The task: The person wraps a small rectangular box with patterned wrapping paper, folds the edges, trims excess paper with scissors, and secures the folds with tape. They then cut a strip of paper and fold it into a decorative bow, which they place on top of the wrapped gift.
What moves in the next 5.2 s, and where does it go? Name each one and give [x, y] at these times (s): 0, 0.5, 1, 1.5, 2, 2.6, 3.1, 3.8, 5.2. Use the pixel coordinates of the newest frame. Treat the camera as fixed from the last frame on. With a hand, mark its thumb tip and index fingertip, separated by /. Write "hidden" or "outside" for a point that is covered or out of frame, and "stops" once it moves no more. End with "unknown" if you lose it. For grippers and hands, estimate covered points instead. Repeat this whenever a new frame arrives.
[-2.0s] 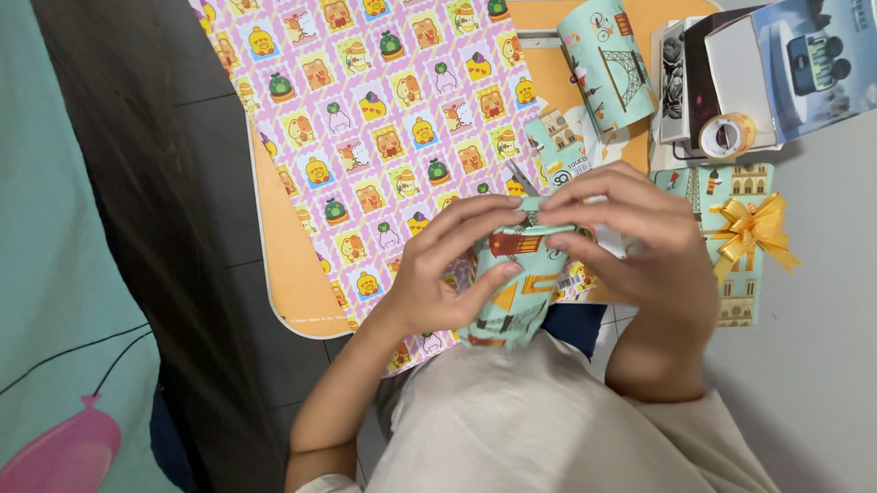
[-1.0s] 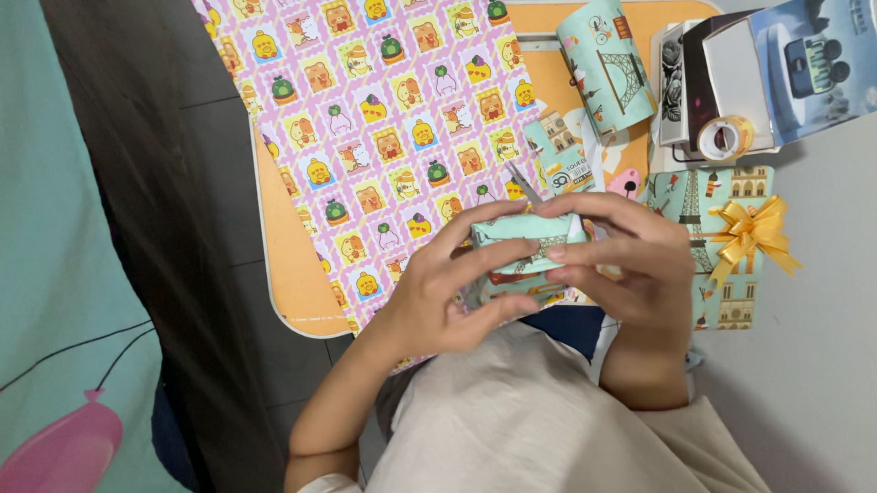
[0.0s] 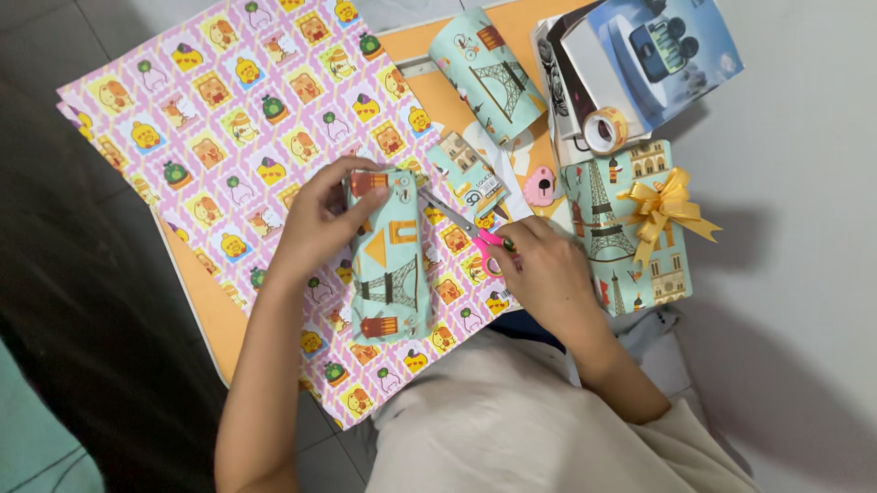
small box wrapped in mint Eiffel Tower paper: [388, 256] [382, 234] stops
pink-handled scissors: [474, 231] [477, 240] [562, 285] [713, 39] [686, 27] [674, 38] [699, 171] [625, 216] hidden
roll of clear tape: [604, 130] [604, 130] [591, 136] [590, 132] [578, 154] [562, 181] [553, 173] [558, 177] [519, 249]
left hand: [387, 194]/[377, 171] [479, 184]/[470, 162] [562, 147]/[582, 110] [581, 144]/[575, 112] [573, 157]/[582, 136] [551, 173]/[586, 164] [539, 165]/[579, 163] [545, 168]/[584, 166] [507, 252]/[543, 231]
right hand: [491, 249]/[500, 235] [488, 260]/[507, 242] [570, 329]/[571, 314] [664, 109]/[704, 111] [644, 105]/[687, 105] [640, 110]/[686, 109] [694, 244]/[659, 236] [645, 278]/[631, 281] [552, 233]/[563, 214]

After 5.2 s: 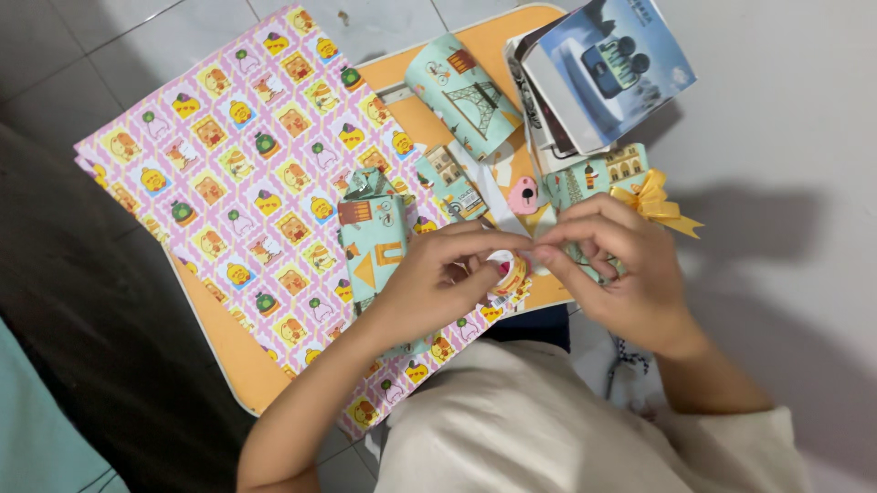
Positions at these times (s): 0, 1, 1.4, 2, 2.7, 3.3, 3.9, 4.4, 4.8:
roll of clear tape: [506, 271] [544, 166] [545, 155] [548, 142] [548, 134] [549, 127] stops
small piece of clear tape: hidden hidden hidden hidden [613, 124] [567, 218] [489, 301] [436, 277] [391, 179]
left hand: [496, 274]/[529, 251] [544, 146]/[553, 161] [536, 141]/[547, 165] [567, 176]/[572, 181] [622, 128]/[612, 143] [548, 231]/[564, 218] [462, 308]/[481, 312] [417, 299]/[424, 280] [395, 268]/[319, 215]
right hand: [539, 253]/[546, 235] [612, 107]/[626, 108] [607, 104]/[634, 96] [640, 138]/[599, 112] [640, 131]/[619, 114] [616, 201]/[587, 186] [504, 291]/[491, 296] [453, 266]/[446, 265] [418, 176]/[409, 158]

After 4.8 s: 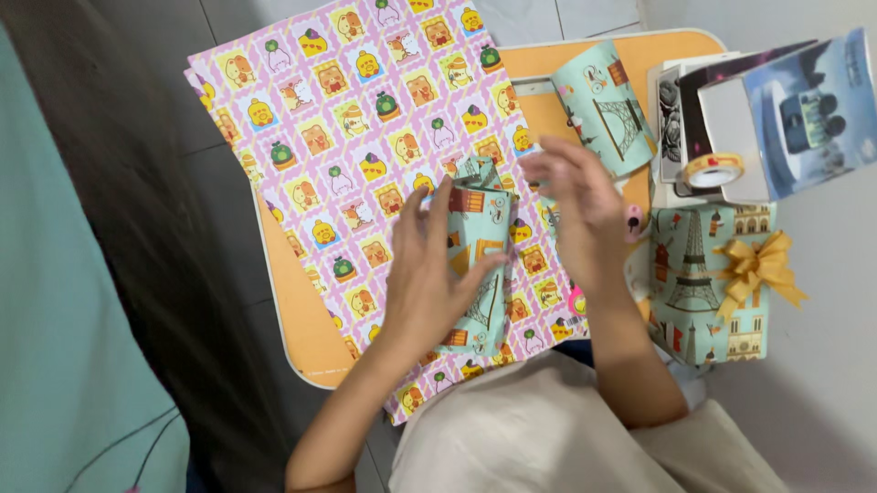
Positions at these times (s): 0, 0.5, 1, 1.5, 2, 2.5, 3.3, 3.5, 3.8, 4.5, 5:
small box wrapped in mint Eiffel Tower paper: [476, 263] [486, 250] [490, 254] [496, 243] [504, 248] [507, 251] [511, 252] [511, 250] [514, 255] [511, 234] [521, 280]
small piece of clear tape: [522, 164] [485, 153] [491, 176] [537, 192] [529, 231] [519, 228] [515, 236] hidden hidden hidden hidden
left hand: [503, 257]/[448, 181] [519, 255]/[460, 171] [521, 250]/[473, 164] [523, 257]/[486, 192] [532, 266]/[500, 214] [531, 267]/[506, 220] [531, 265]/[502, 221] [532, 267]/[501, 220] [531, 273]/[520, 221] [495, 292]/[459, 233] [485, 311]/[482, 257]
right hand: [555, 170]/[548, 148] [489, 155]/[497, 111] [499, 177]/[510, 156] [540, 202]/[553, 179] [537, 244]/[537, 234] [524, 238]/[532, 221] [528, 248]/[526, 225] [523, 253]/[519, 221] [528, 267]/[524, 191] [512, 288]/[547, 222] [523, 304]/[567, 255]

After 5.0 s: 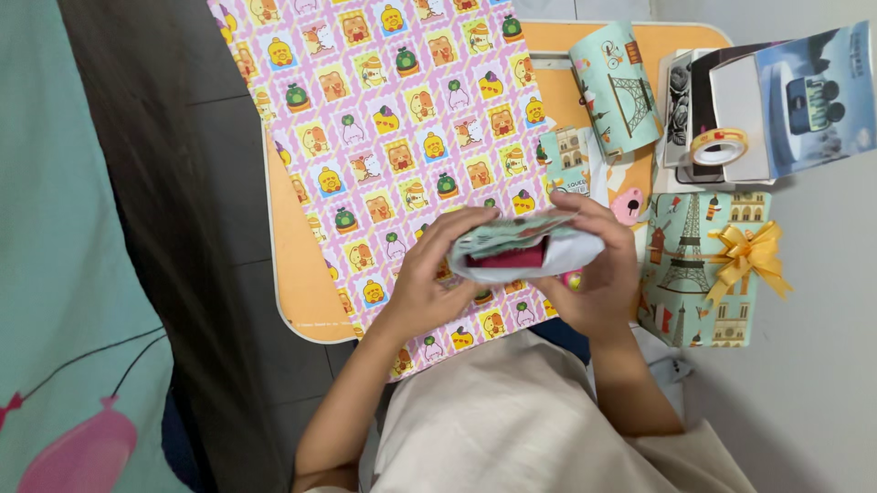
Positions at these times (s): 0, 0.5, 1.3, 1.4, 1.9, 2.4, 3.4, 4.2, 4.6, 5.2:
small box wrapped in mint Eiffel Tower paper: [523, 249] [504, 258] [482, 245] [477, 246] [479, 250] [480, 261] [482, 272] [485, 290] [513, 283] [497, 234]
pink-handled scissors: [569, 274] [576, 263] [587, 248] [586, 255] [567, 293] [562, 290] [559, 289] [562, 281] [588, 278] [622, 256]
trimmed strip of mint wrapping paper: hidden hidden hidden hidden hidden hidden hidden hidden [609, 236] [633, 211]
left hand: [487, 274]/[491, 217] [510, 244]/[505, 230] [500, 232]/[494, 226] [496, 229]/[489, 222] [502, 238]/[493, 230] [508, 252]/[491, 244] [518, 265]/[506, 255] [539, 283]/[537, 266] [575, 282]/[577, 264] [522, 217]/[512, 210]
right hand: [524, 271]/[574, 223] [539, 238]/[552, 214] [592, 292]/[598, 283] [600, 300]/[599, 288] [559, 346]/[574, 312] [568, 343]/[593, 330] [568, 345]/[589, 333] [562, 336]/[588, 329] [578, 334]/[578, 322] [591, 296]/[611, 303]

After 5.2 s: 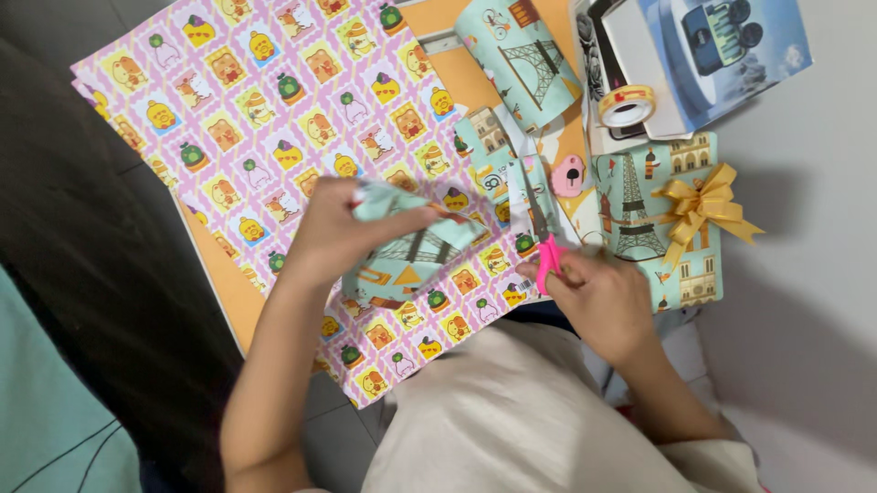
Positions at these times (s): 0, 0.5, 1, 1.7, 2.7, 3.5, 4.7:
small box wrapped in mint Eiffel Tower paper: [407, 246] [407, 263] [403, 276] [438, 269] [410, 298] [405, 294] [426, 292]
pink-handled scissors: [543, 236] [472, 239] [458, 245] [430, 252] stops
trimmed strip of mint wrapping paper: [522, 196] [498, 202] stops
left hand: [426, 224]/[418, 217] [411, 257]/[403, 241] [430, 307]/[325, 245] [402, 311]/[352, 265] [401, 308]/[369, 290] [402, 310]/[383, 286] [403, 317]/[400, 294]
right hand: [534, 278]/[557, 280] [516, 255]/[535, 254] [519, 248]/[533, 251] [508, 247]/[511, 235] [427, 311]/[434, 299] [401, 271]/[401, 261] [482, 286]/[466, 287]

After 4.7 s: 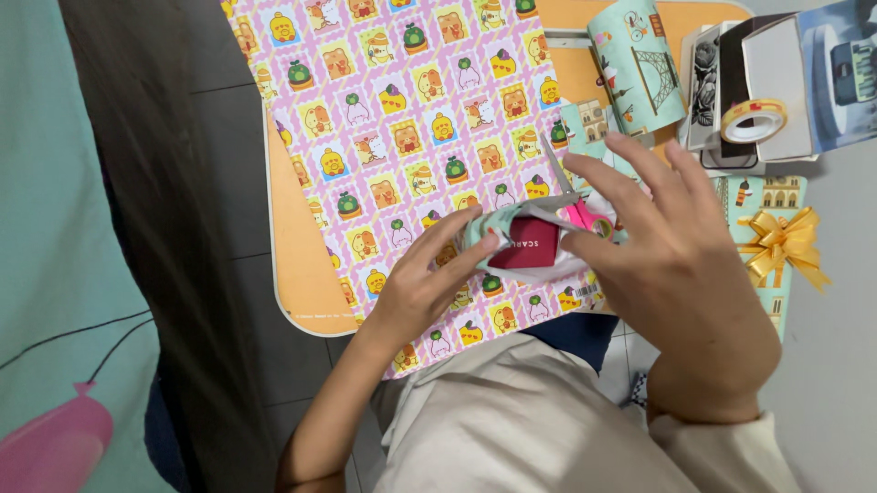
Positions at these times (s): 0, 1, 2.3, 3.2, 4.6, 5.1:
left hand: [475, 274]/[496, 239] [481, 272]/[501, 240] [496, 279]/[509, 234] [507, 281]/[498, 236] [483, 288]/[508, 242] [493, 259]/[477, 243]
right hand: [595, 241]/[581, 238] [494, 275]/[515, 270] [531, 275]/[535, 239] [526, 283]/[523, 242] [591, 251]/[575, 226] [544, 246]/[575, 230]

